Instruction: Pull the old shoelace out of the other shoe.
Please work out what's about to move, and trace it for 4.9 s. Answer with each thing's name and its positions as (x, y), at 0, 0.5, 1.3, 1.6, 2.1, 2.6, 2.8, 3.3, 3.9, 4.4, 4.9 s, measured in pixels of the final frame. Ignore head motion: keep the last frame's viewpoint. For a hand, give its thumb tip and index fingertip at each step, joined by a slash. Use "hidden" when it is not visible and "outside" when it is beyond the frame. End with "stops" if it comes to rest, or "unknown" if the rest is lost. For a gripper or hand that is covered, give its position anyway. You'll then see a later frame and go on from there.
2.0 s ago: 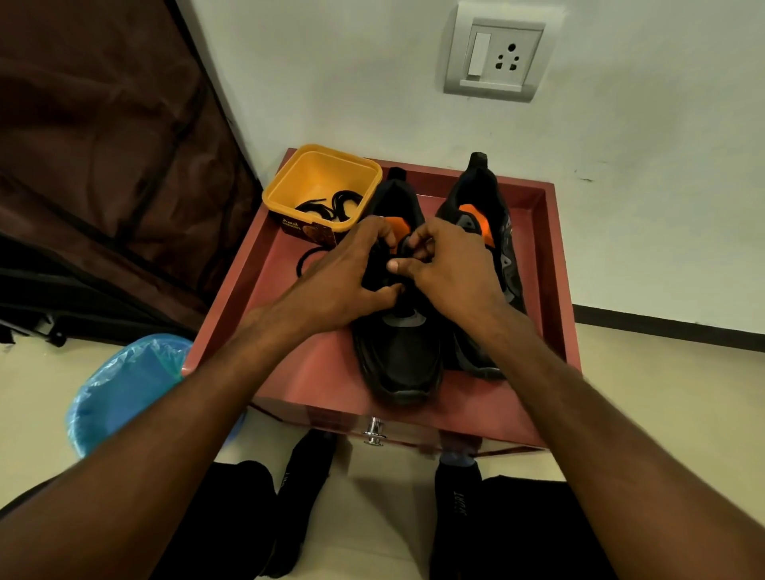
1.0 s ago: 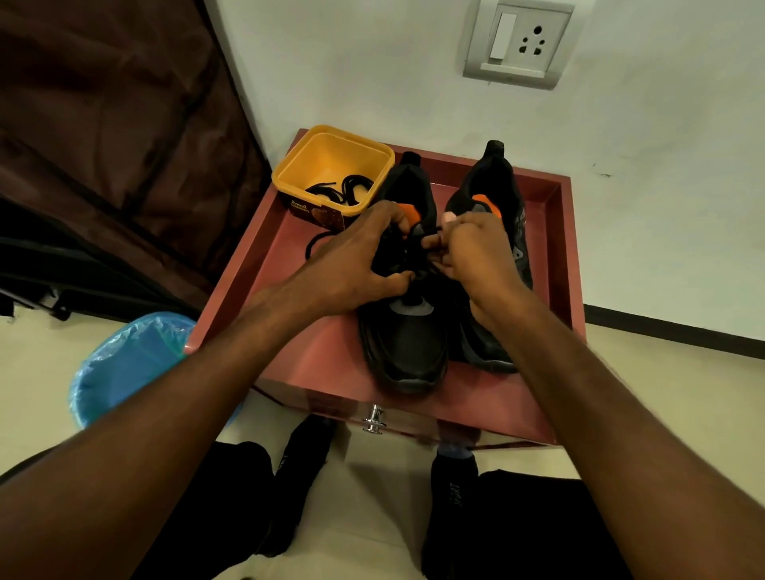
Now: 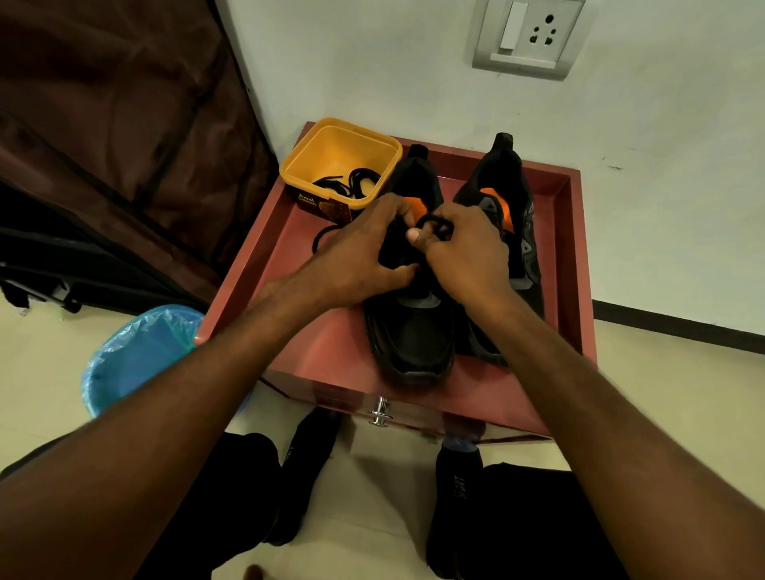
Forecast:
black shoelace: (430, 225) (426, 241) (427, 263) (423, 251) (415, 251) (420, 255) (415, 244) (410, 238) (412, 238) (397, 215) (358, 206)
left hand: (419, 267)/(414, 226) (417, 269)/(411, 227) (423, 259)/(419, 241) (414, 253)/(416, 247) (407, 255)/(410, 255) (411, 238)/(418, 247) (410, 224)/(415, 231) (405, 242)/(406, 238) (413, 248)/(404, 242) (413, 217)/(407, 212) (341, 131)/(355, 143)
right hand: (408, 226)/(419, 225) (458, 207)/(441, 218) (500, 226)/(523, 183) (407, 294)/(423, 211) (402, 292)/(438, 210) (403, 289)/(439, 207) (407, 286)/(445, 206) (400, 290)/(433, 205) (401, 291)/(432, 208) (403, 294)/(432, 218) (397, 296)/(428, 213)

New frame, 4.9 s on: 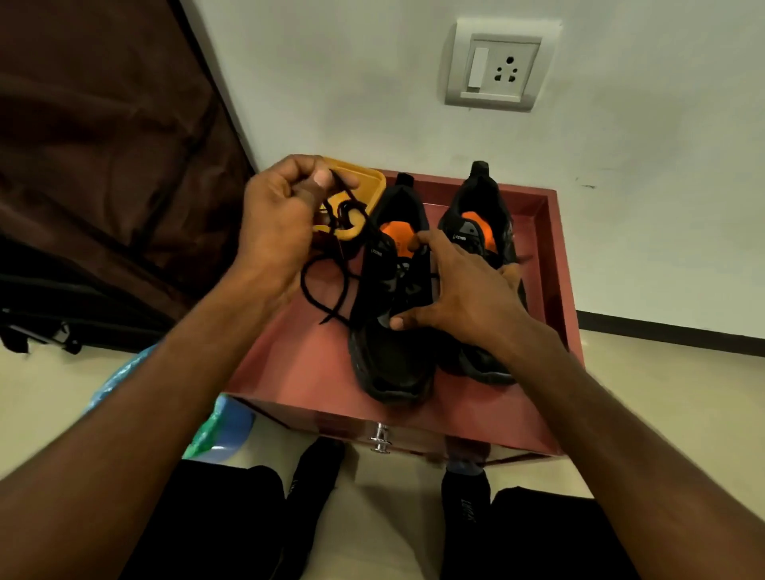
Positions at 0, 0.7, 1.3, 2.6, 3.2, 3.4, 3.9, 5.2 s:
black shoelace: (343, 239) (376, 250) (393, 264) (397, 279) (405, 277) (401, 282) (411, 271) (424, 252)
left hand: (324, 173)/(337, 182) (359, 230)/(371, 237) (395, 274)/(387, 273) (386, 294)/(395, 237) (408, 315)/(396, 245) (402, 308)/(392, 239) (407, 316)/(387, 235) (409, 314)/(394, 237)
right hand: (386, 323)/(411, 241) (389, 321)/(414, 246) (385, 321)/(408, 242) (404, 277)/(401, 255) (417, 268)/(406, 262) (407, 280)/(401, 261) (417, 268)/(412, 266) (440, 233)/(426, 239)

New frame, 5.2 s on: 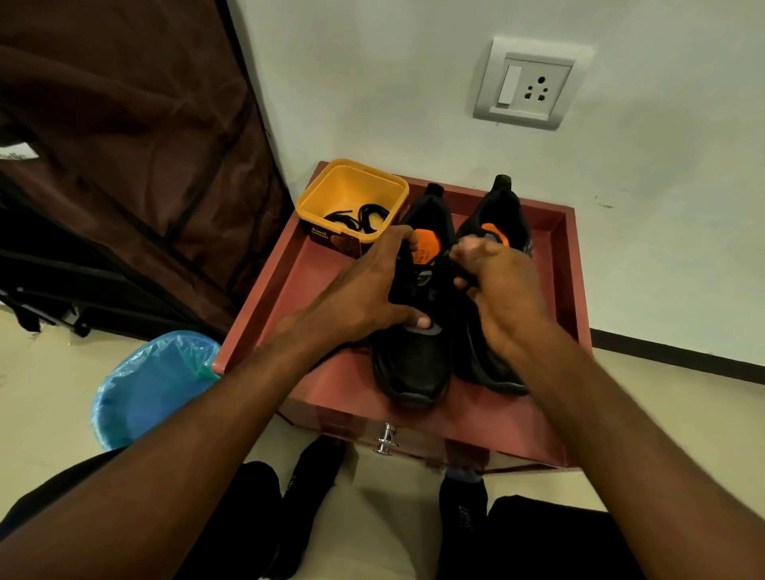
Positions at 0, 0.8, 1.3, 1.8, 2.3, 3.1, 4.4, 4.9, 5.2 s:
black shoelace: (447, 261) (427, 281) (430, 267) (447, 270) (422, 280) (473, 267) (418, 282) (409, 279) (417, 288)
black shoe with orange tongue: (415, 304) (418, 303) (416, 301) (414, 299) (417, 300) (422, 304) (422, 294) stops
left hand: (428, 320)/(418, 244) (429, 323)/(418, 243) (429, 318)/(415, 240) (424, 316)/(412, 227) (424, 315)/(414, 230) (432, 320)/(415, 230) (427, 280)/(419, 277) (420, 260)/(430, 268) (424, 277)/(421, 282)
right hand: (464, 243)/(450, 248) (431, 275)/(425, 273) (425, 268)/(428, 248) (449, 259)/(443, 251) (412, 287)/(424, 272) (496, 239)/(486, 238) (408, 327)/(433, 250) (413, 321)/(440, 251) (408, 324)/(434, 250)

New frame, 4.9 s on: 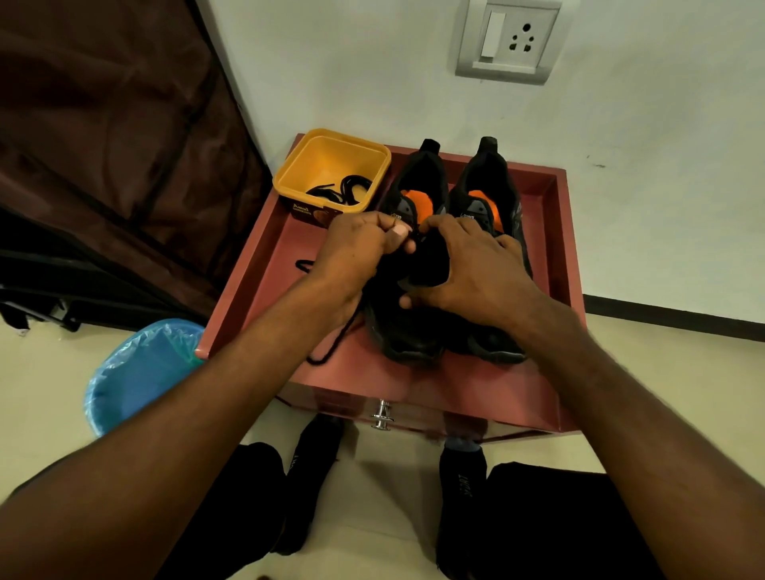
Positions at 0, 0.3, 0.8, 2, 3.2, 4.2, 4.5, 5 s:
black shoelace: (392, 251) (402, 260) (397, 249) (394, 255) (412, 256) (440, 225) (417, 251) (424, 238)
left hand: (402, 231)/(413, 238) (408, 249)/(405, 254) (406, 231)/(405, 245) (399, 257)/(394, 244) (409, 301)/(419, 204) (416, 302)/(400, 192) (412, 301)/(401, 194) (408, 293)/(400, 188)
right hand: (398, 294)/(424, 220) (393, 298)/(417, 219) (393, 298)/(418, 218) (394, 302)/(414, 226) (418, 265)/(415, 258) (452, 201)/(443, 214) (421, 250)/(418, 240) (424, 213)/(426, 223)

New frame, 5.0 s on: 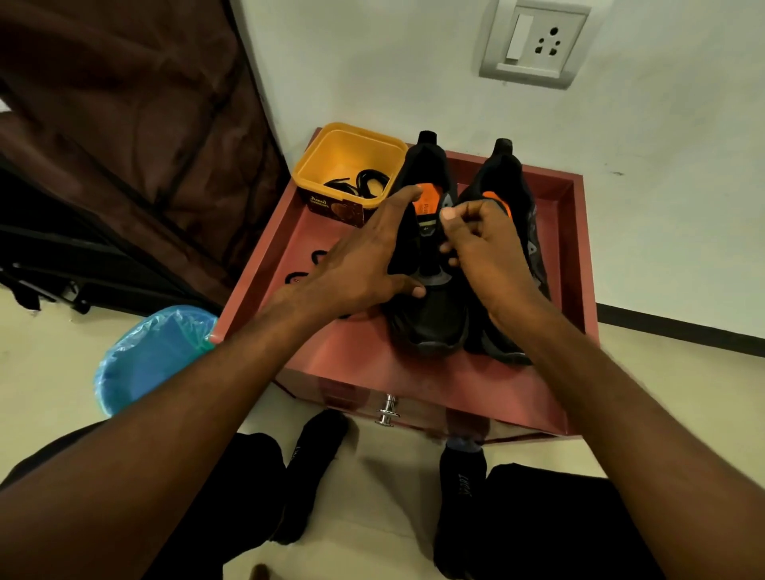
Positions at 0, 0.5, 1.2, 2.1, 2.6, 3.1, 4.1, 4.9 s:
black shoelace: (442, 237) (438, 242) (430, 255) (435, 257) (484, 237) (434, 246) (456, 218) (463, 233)
left hand: (422, 290)/(421, 186) (449, 298)/(417, 193) (437, 304)/(429, 202) (438, 303)/(428, 204) stops
right hand: (444, 211)/(444, 221) (444, 233)/(441, 250) (432, 244)/(441, 246) (433, 247)/(436, 255) (476, 202)/(471, 205) (426, 241)/(435, 236) (435, 221)/(440, 229) (487, 196)/(478, 209)

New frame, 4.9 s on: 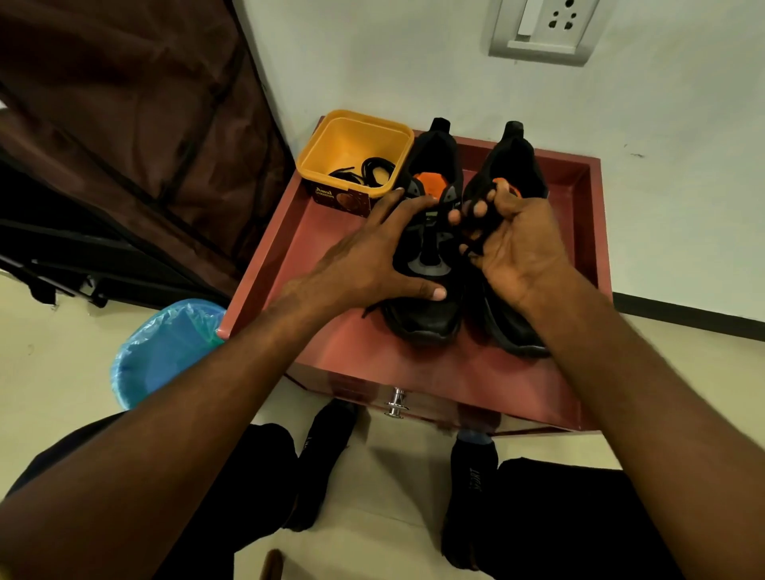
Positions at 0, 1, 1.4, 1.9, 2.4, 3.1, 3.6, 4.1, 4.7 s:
black shoelace: (471, 222) (491, 214) (457, 253) (428, 249) (424, 253) (425, 244) (413, 228) (423, 233) (440, 251)
left hand: (443, 294)/(433, 197) (444, 296)/(431, 195) (437, 254)/(429, 229) (426, 247)/(427, 237) (431, 252)/(431, 244) (429, 239)/(430, 235) (411, 209)/(421, 225) (426, 225)/(431, 231) (439, 235)/(440, 225)
right hand: (496, 183)/(487, 197) (510, 162)/(504, 169) (462, 180)/(474, 251) (424, 293)/(438, 209) (422, 300)/(436, 202) stops

